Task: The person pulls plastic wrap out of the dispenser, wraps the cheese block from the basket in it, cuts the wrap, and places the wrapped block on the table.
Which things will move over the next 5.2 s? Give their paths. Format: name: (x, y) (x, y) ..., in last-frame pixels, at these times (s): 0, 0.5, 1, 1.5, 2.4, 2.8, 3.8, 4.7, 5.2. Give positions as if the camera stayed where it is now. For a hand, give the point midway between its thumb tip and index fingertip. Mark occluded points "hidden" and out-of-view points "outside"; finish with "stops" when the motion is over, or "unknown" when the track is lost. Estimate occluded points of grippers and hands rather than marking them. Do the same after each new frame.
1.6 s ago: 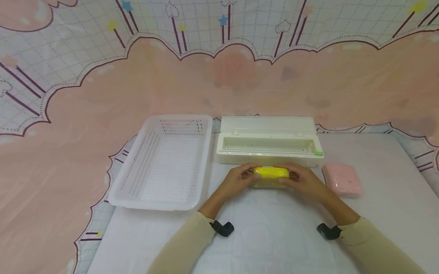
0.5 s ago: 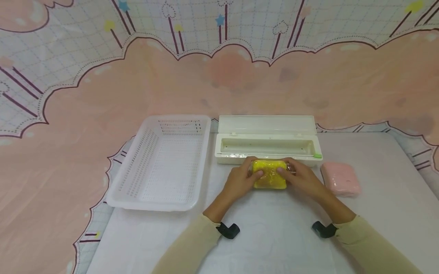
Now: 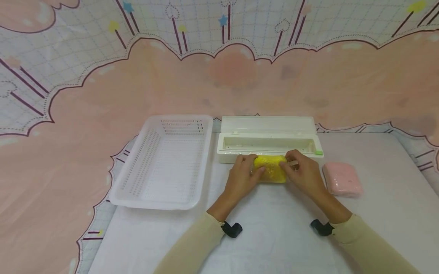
left hand: (256, 162) (255, 161) (264, 157) (300, 145) (311, 152) (304, 148) (297, 148) (275, 149) (260, 146)
right hand: (277, 161) (277, 163) (292, 156) (311, 148) (309, 153) stops

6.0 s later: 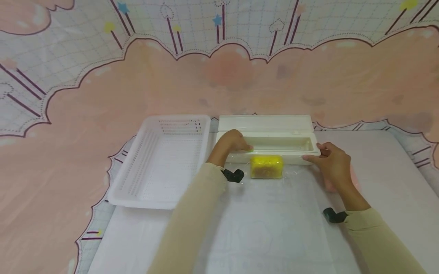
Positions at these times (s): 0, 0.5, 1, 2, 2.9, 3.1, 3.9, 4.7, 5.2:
yellow cheese block in clear plastic wrap: (266, 167) (266, 167) (266, 167) (266, 167) (268, 170) (268, 169) (268, 165) (272, 187) (271, 189)
left hand: (243, 147) (238, 144) (229, 141) (212, 143) (253, 161) (255, 168) (256, 162) (256, 180) (253, 191)
right hand: (305, 152) (304, 152) (304, 152) (305, 152) (304, 152) (306, 150) (271, 165) (273, 173) (279, 176)

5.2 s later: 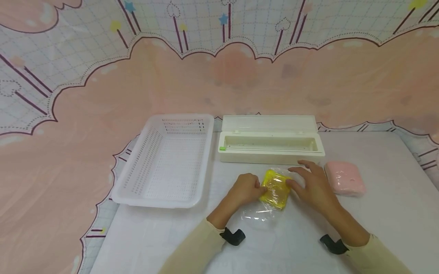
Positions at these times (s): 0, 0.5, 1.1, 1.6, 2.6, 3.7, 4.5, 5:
left hand: (257, 191) (257, 188) (256, 188) (251, 190) (256, 211) (260, 192) (264, 197) (261, 204)
right hand: (283, 176) (277, 188) (273, 186) (278, 191) (276, 208) (272, 193) (273, 201) (276, 206)

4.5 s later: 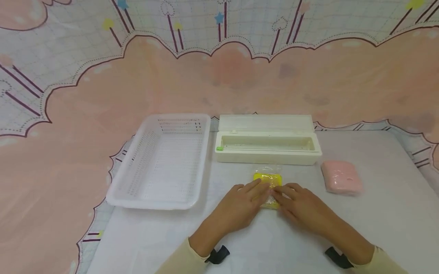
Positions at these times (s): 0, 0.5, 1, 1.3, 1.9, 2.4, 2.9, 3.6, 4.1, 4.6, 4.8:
right hand: (270, 201) (273, 206) (272, 202) (271, 202) (277, 197) (278, 197) (279, 197) (278, 197) (276, 199) (263, 218) (260, 220)

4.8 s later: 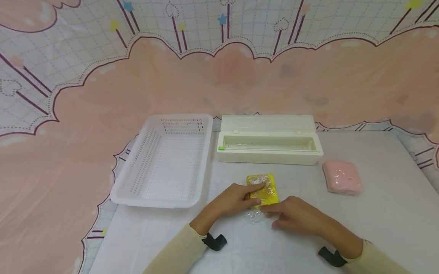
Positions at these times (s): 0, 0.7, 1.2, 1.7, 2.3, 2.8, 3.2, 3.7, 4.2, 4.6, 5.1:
yellow cheese block in clear plastic wrap: (263, 191) (261, 190) (262, 190) (261, 190) (263, 189) (263, 191) (263, 191) (264, 196) (264, 207) (263, 204) (279, 191)
left hand: (258, 193) (258, 192) (254, 199) (254, 199) (255, 195) (251, 200) (250, 200) (252, 203) (251, 202) (253, 192) (264, 184)
right hand: (262, 219) (263, 212) (266, 204) (265, 200) (264, 200) (267, 204) (267, 203) (266, 207) (266, 207) (268, 191) (282, 187)

